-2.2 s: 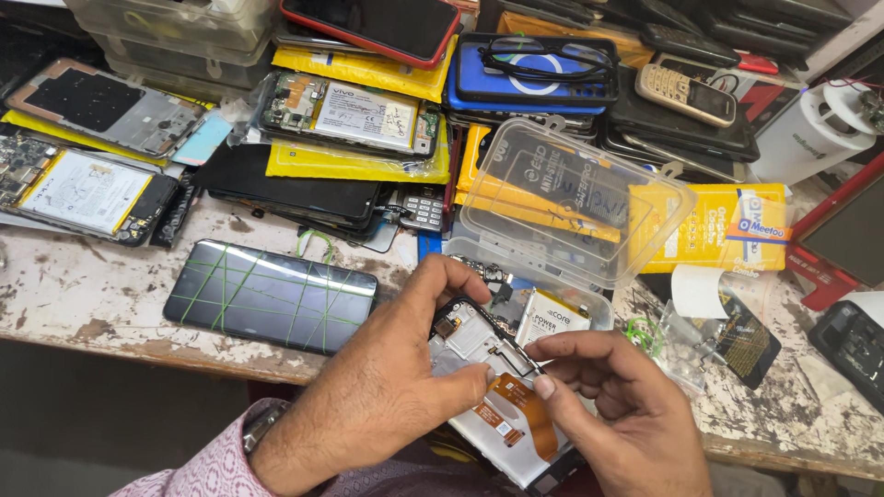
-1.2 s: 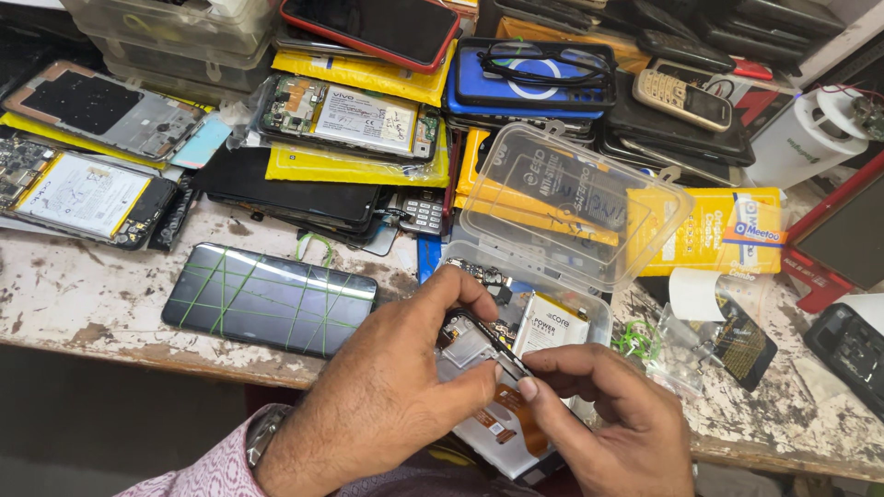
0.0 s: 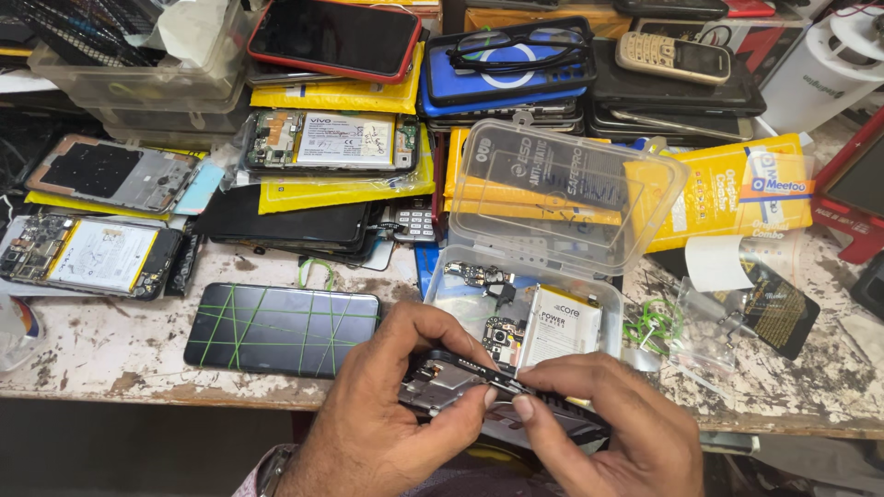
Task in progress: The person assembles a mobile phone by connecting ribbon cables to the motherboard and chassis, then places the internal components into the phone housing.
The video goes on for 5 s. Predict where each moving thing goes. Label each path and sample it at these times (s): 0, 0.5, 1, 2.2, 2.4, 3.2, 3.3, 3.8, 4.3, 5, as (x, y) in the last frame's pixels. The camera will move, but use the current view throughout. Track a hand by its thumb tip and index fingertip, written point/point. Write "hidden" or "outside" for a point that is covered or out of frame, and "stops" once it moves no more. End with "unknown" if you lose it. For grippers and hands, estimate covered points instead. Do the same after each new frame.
phone chassis with orange ribbon cable: (503, 406) (500, 406) (496, 408) (497, 403) (495, 402) (495, 397) (496, 396) stops
left hand: (480, 400)/(464, 351) (479, 405)/(461, 349) (481, 400)/(458, 351) (479, 385)/(452, 341) (478, 383)/(452, 340) (463, 372)/(450, 331) (463, 370)/(454, 330) (468, 363)/(456, 325) (470, 347)/(460, 303) (471, 369)/(458, 317)
right hand: (523, 402)/(537, 378) (524, 407)/(526, 387) (513, 411)/(513, 385) (518, 395)/(535, 380) (515, 391)/(534, 379) (520, 391)/(529, 363) (525, 390)/(534, 359) (527, 376)/(535, 355) (530, 375)/(541, 364) (534, 392)/(540, 379)

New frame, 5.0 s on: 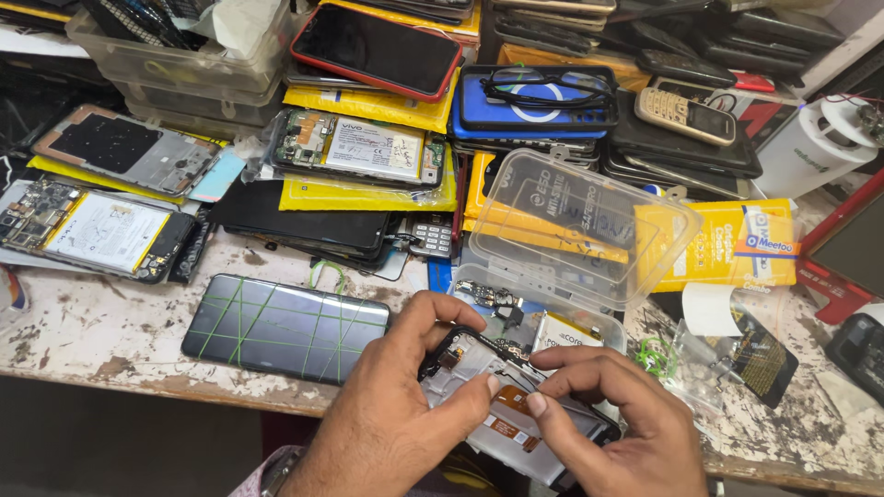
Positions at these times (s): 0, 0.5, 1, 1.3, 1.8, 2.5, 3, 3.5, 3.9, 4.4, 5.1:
left hand: (490, 378)/(478, 327) (482, 376)/(468, 323) (481, 381)/(466, 328) (478, 376)/(469, 326) (476, 386)/(480, 341) (478, 387)/(481, 343) (473, 384)/(478, 345) (473, 389)/(478, 352) (483, 389)/(481, 349) (484, 385)/(473, 346) (466, 374)/(461, 329)
right hand: (539, 408)/(546, 396) (532, 403)/(543, 393) (539, 413)/(546, 402) (546, 411)/(550, 403) (534, 402)/(547, 391) (537, 406)/(549, 396) (544, 413)/(549, 399) (546, 414)/(554, 405) (543, 414)/(548, 409) (533, 414)/(540, 408) (529, 407)/(539, 367)

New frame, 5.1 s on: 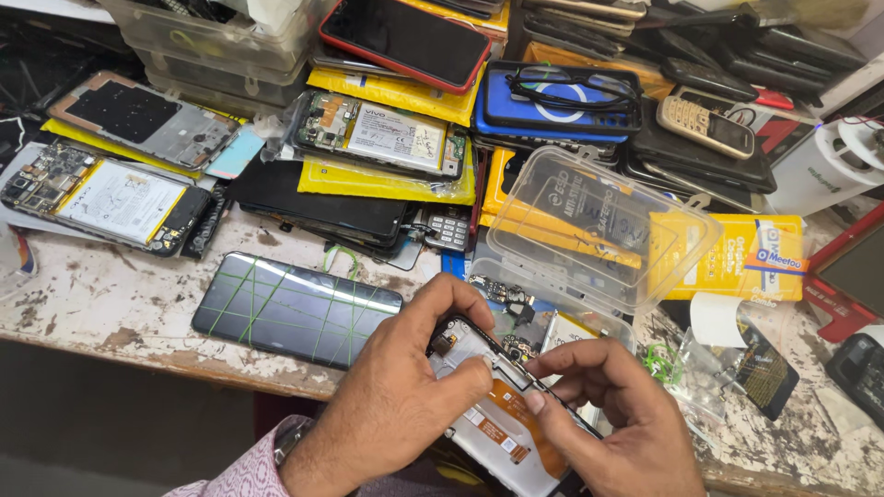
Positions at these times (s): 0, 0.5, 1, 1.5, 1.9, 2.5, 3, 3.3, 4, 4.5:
right hand: (536, 404)/(548, 366) (536, 398)/(548, 362) (535, 408)/(547, 372) (525, 409)/(538, 360) (532, 405)/(541, 380) (525, 389)/(537, 344) (532, 389)/(539, 338) (533, 394)/(534, 338) (531, 381)/(536, 342) (527, 390)/(541, 349)

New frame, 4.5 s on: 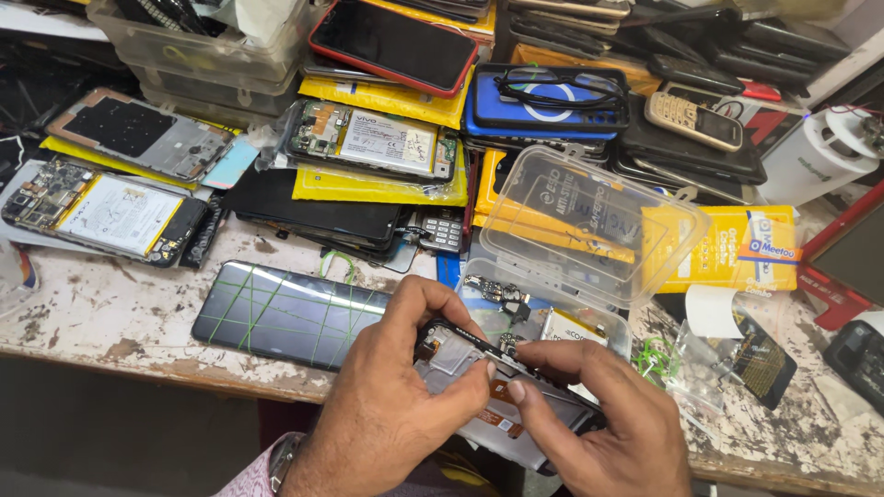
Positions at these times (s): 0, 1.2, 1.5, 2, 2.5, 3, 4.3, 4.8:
left hand: (487, 369)/(460, 321) (487, 368)/(456, 310) (484, 373)/(464, 301) (467, 369)/(467, 293) (461, 368)/(465, 299) (452, 366)/(459, 304) (467, 378)/(477, 315) (458, 389)/(476, 331)
right hand: (520, 391)/(533, 350) (525, 375)/(529, 362) (529, 367)/(532, 352) (531, 366)/(535, 354) (532, 370)/(531, 359) (532, 370)/(529, 363) (534, 385)/(536, 370) (539, 399)/(531, 384)

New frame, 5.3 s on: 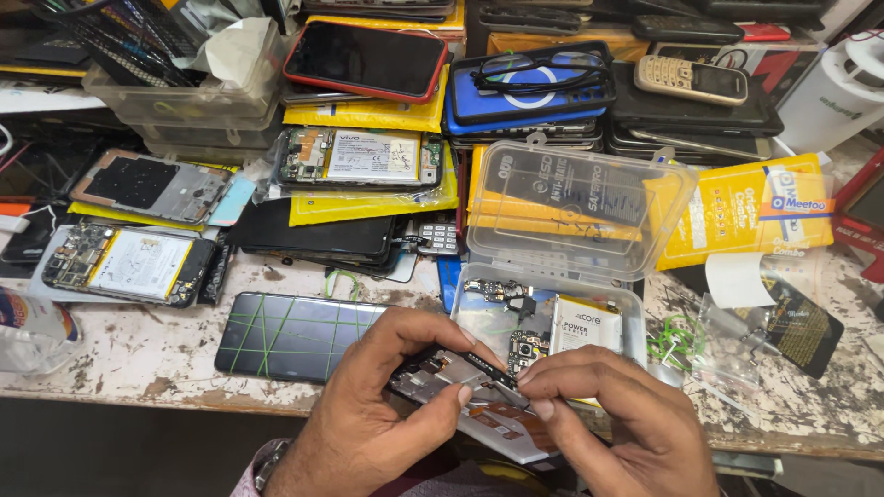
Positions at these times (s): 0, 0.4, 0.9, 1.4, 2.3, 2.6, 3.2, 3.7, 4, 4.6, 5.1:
phone chassis with orange ribbon cable: (488, 403) (496, 404) (490, 398) (500, 400) (503, 403) (500, 409) (504, 416) (519, 391) (530, 386) (532, 383) (536, 391)
left hand: (457, 398)/(461, 351) (458, 399)/(466, 347) (462, 380)/(465, 317) (509, 392)/(467, 306) (496, 387)/(460, 321) (492, 399)/(447, 342) (494, 413)/(447, 365) (507, 384)/(450, 319) (507, 388)/(466, 312) (504, 363)/(476, 325) (509, 379)/(484, 338)
right hand: (548, 408)/(537, 393) (532, 415)/(533, 394) (526, 403)/(527, 368) (534, 402)/(531, 371) (529, 400)/(528, 377) (523, 402)/(530, 386) (528, 412)/(528, 398) (559, 395)/(568, 352) (565, 385)/(570, 350) (564, 394)/(568, 360) (558, 392)/(576, 379)

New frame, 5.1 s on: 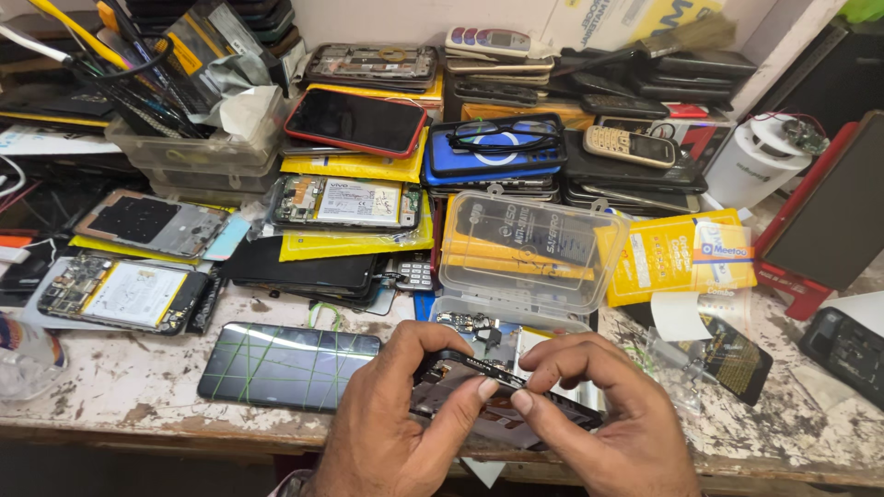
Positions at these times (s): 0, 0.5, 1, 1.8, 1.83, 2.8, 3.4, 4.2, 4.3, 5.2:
phone chassis with orange ribbon cable: (504, 400) (503, 398) (497, 413) (478, 417) (480, 416) (492, 422) (494, 418) (533, 407) stops
flat metal pry tool: (622, 397) (622, 397) (622, 397) (622, 397) (622, 397) (622, 394) (636, 385) (694, 383) (673, 373) (584, 414)
left hand: (479, 385)/(459, 351) (477, 378)/(457, 345) (477, 388)/(485, 370) (454, 406)/(458, 381) (454, 407)/(458, 383) (460, 415)/(466, 403) (471, 405)/(474, 392) (497, 408)/(501, 387) (493, 408)/(501, 388) (507, 441)/(520, 437)
right hand: (525, 405)/(540, 393) (530, 406)/(539, 376) (524, 397)/(537, 383) (506, 411)/(509, 391) (506, 411)/(510, 390) (632, 423)/(634, 395) (653, 423)/(629, 385) (731, 398)/(757, 384) (729, 388)/(759, 380) (602, 419)/(614, 402)

